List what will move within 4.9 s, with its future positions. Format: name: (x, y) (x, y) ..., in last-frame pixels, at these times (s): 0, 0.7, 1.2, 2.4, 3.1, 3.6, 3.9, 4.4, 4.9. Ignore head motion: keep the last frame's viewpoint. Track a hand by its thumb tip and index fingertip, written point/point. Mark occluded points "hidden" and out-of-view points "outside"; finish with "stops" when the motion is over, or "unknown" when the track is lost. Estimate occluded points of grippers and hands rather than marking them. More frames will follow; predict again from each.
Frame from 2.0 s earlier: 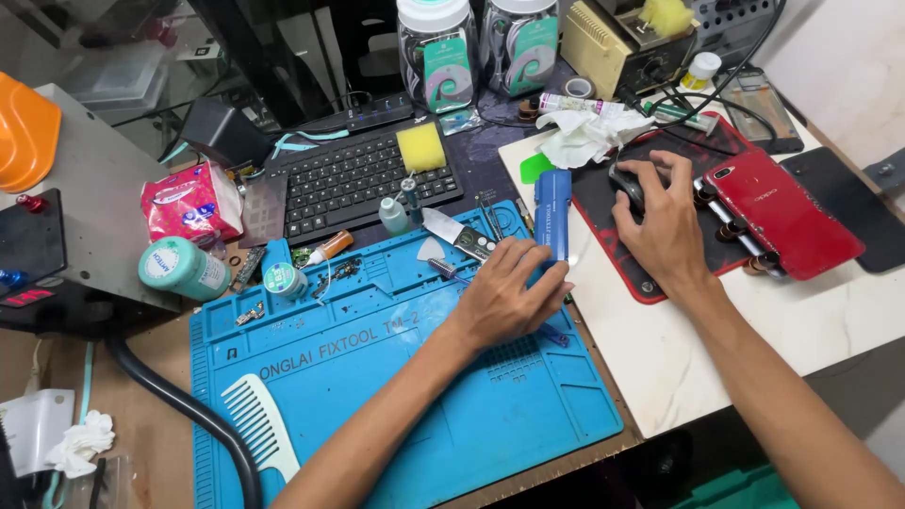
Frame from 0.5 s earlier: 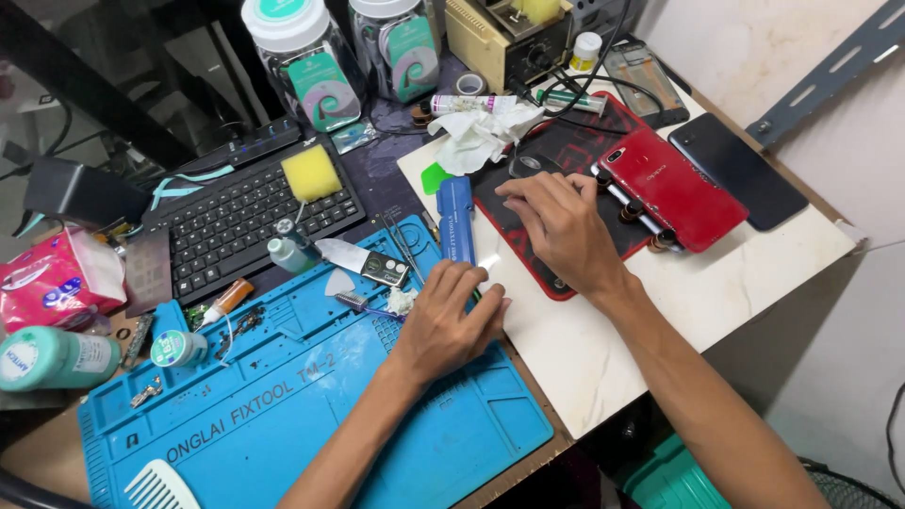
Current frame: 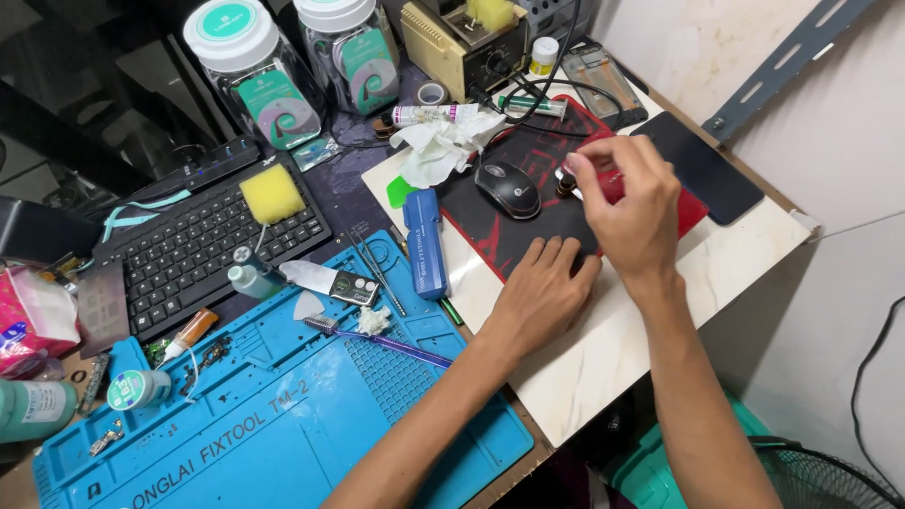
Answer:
dark blue smartphone with black screen: (703, 167) (703, 167) (690, 157) (728, 128) (447, 303) (255, 339) (240, 360) (222, 378) (224, 377)
left hand: (582, 292)/(583, 271) (587, 284)/(587, 260) (590, 280)/(607, 235) (579, 273)/(606, 239) (442, 338)/(462, 310) (208, 366)/(181, 331) (211, 353)/(240, 321) (227, 398)/(204, 349) (212, 363)/(208, 350)
right hand: (573, 155)/(582, 159) (613, 194)/(654, 159) (705, 169)/(723, 152) (736, 146)/(755, 128) (470, 271)/(452, 250) (277, 373)/(283, 354) (256, 391)/(229, 331) (253, 452)/(247, 427) (280, 419)/(249, 380)

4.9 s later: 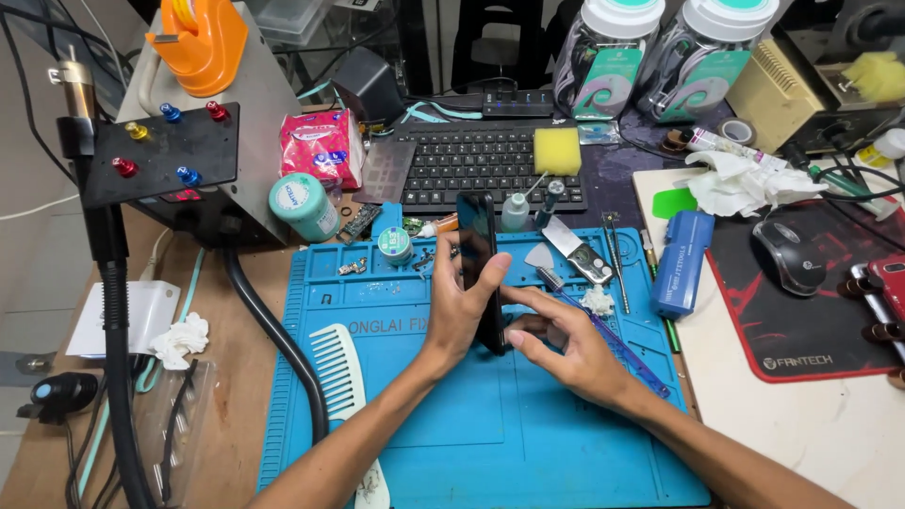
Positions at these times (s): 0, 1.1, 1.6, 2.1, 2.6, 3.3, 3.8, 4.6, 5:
dark blue smartphone with black screen: (481, 271) (477, 264) (480, 265) (493, 269) (511, 284) (545, 309) (546, 305) (500, 288) (497, 286)
green plastic pry card: (673, 202) (673, 202) (673, 202) (673, 202) (673, 202) (673, 202) (679, 203) (659, 202) (646, 200)
left hand: (496, 256)/(476, 244) (520, 262)/(463, 239) (522, 261)/(464, 240) (523, 258)/(482, 242) (530, 270)/(500, 259) (579, 326)/(539, 286) (582, 328)/(540, 278) (524, 299)/(470, 212) (520, 288)/(465, 207)
right hand: (517, 331)/(501, 286) (514, 332)/(496, 295) (517, 312)/(498, 294) (531, 290)/(520, 300) (659, 232)/(655, 205) (678, 253)/(670, 209) (660, 222)/(690, 191) (656, 221)/(665, 186) (655, 216)/(657, 209)

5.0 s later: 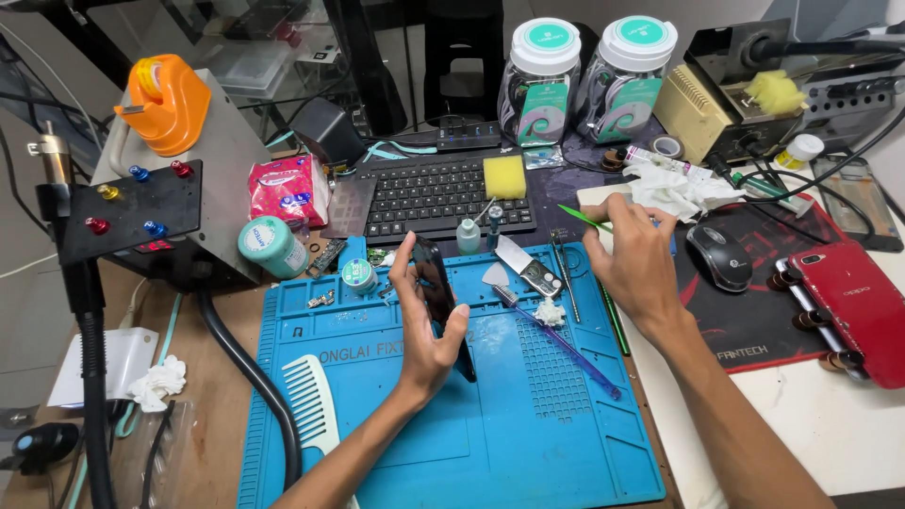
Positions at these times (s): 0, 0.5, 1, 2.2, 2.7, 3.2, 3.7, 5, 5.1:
dark blue smartphone with black screen: (443, 307) (448, 296) (431, 299) (415, 294) (410, 306) (413, 309) (416, 306) (397, 302) (402, 305)
green plastic pry card: (581, 216) (526, 271) (488, 321) (485, 322) (470, 337) (470, 340) (473, 329) (430, 305) (437, 303)
left hand: (463, 307)/(409, 237) (475, 273)/(432, 225) (460, 267)/(405, 245) (419, 245)/(383, 247) (377, 263)/(375, 273) (380, 276)/(389, 276) (404, 284)/(405, 284) (393, 315)/(408, 276) (394, 311)/(410, 268)
right hand: (591, 231)/(590, 224) (526, 276)/(522, 269) (482, 321)/(486, 315) (469, 315)/(459, 307) (458, 342)/(451, 321) (456, 339)/(453, 324) (456, 331)/(456, 319) (417, 304)/(417, 294) (420, 301)/(419, 290)

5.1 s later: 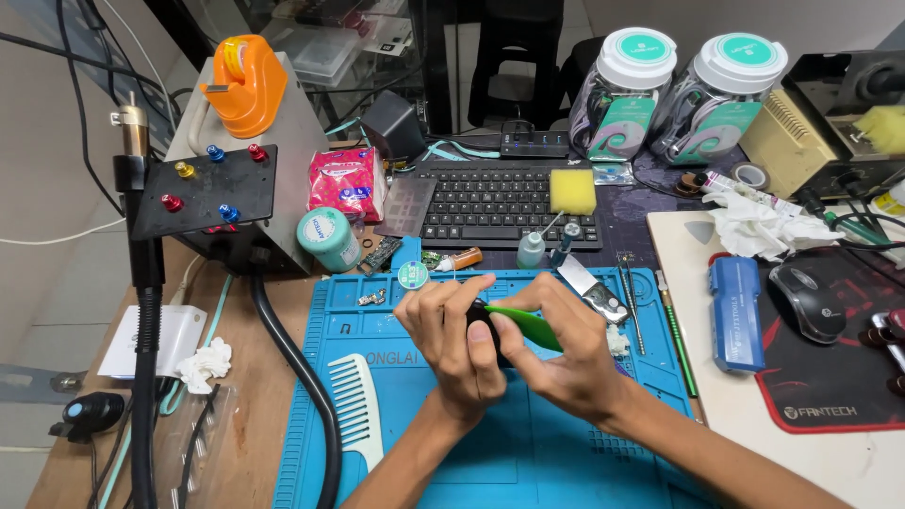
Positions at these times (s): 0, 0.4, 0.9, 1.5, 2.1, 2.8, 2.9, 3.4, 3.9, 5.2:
dark blue smartphone with black screen: (479, 321) (504, 316) (516, 324) (501, 329) (501, 329) (509, 329) (512, 327) (527, 308) (476, 334) (465, 342)
green plastic pry card: (526, 327) (587, 335) (598, 343) (586, 346) (586, 341) (589, 338) (594, 338) (631, 324) (587, 312) (574, 334)
left hand: (473, 328)/(488, 282) (531, 321)/(532, 275) (556, 327)/(545, 287) (542, 327)/(531, 303) (542, 326)/(530, 298) (547, 324)/(537, 294) (554, 323)/(533, 286) (559, 324)/(494, 247) (520, 367)/(530, 278) (530, 362)/(513, 290)
right hand: (497, 319)/(497, 306) (560, 322)/(560, 312) (573, 329)/(577, 322) (558, 334)/(561, 326) (560, 321)/(556, 315) (563, 319)/(562, 312) (570, 319)/(566, 310) (610, 303)/(606, 296) (557, 301)/(550, 295) (551, 322)/(542, 314)

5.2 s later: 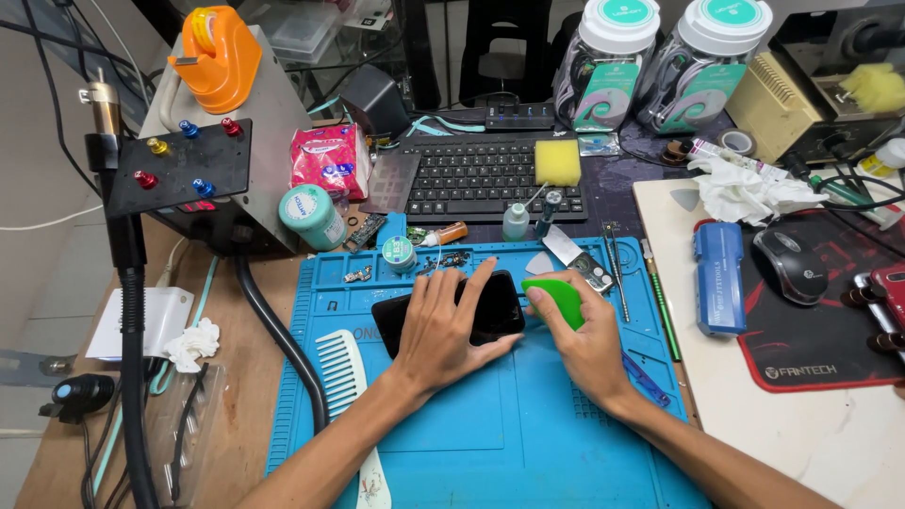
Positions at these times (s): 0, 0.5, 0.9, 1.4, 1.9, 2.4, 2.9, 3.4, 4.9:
left hand: (514, 332)/(494, 260) (515, 335)/(497, 264) (514, 334)/(498, 264) (515, 331)/(500, 267) (517, 332)/(505, 271) (515, 330)/(498, 269) (516, 333)/(496, 275) stops

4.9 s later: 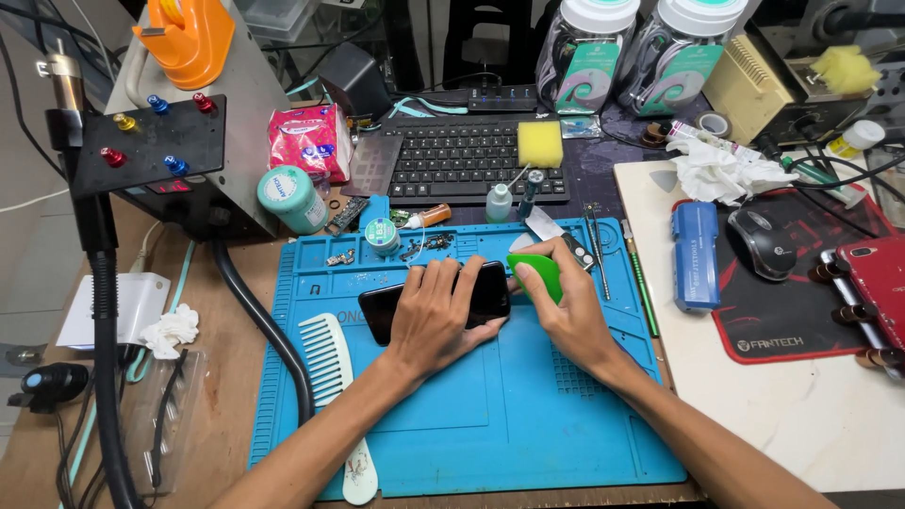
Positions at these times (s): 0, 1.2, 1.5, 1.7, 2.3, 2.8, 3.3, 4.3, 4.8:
dark blue smartphone with black screen: (434, 301) (435, 298) (434, 298) (435, 298) (434, 299) (452, 303) (457, 302) (450, 304) (447, 305)
green plastic pry card: (537, 277) (520, 276) (518, 270) (518, 267) (512, 263) (562, 263) (548, 293) (506, 304) (473, 310)
left hand: (499, 314)/(480, 259) (505, 310)/(476, 254) (501, 310)/(476, 254) (500, 310)/(477, 252) (498, 313)/(477, 256) (516, 313)/(508, 272) (475, 308)/(451, 283) (471, 305)/(448, 293) (466, 308)/(440, 288)
right hand: (519, 268)/(508, 260) (505, 264)/(504, 263) (500, 261)/(504, 259) (497, 262)/(500, 262) (499, 258)/(501, 263) (542, 255)/(534, 250) (540, 293)/(522, 287) (510, 303)/(495, 299) (477, 307)/(467, 305)

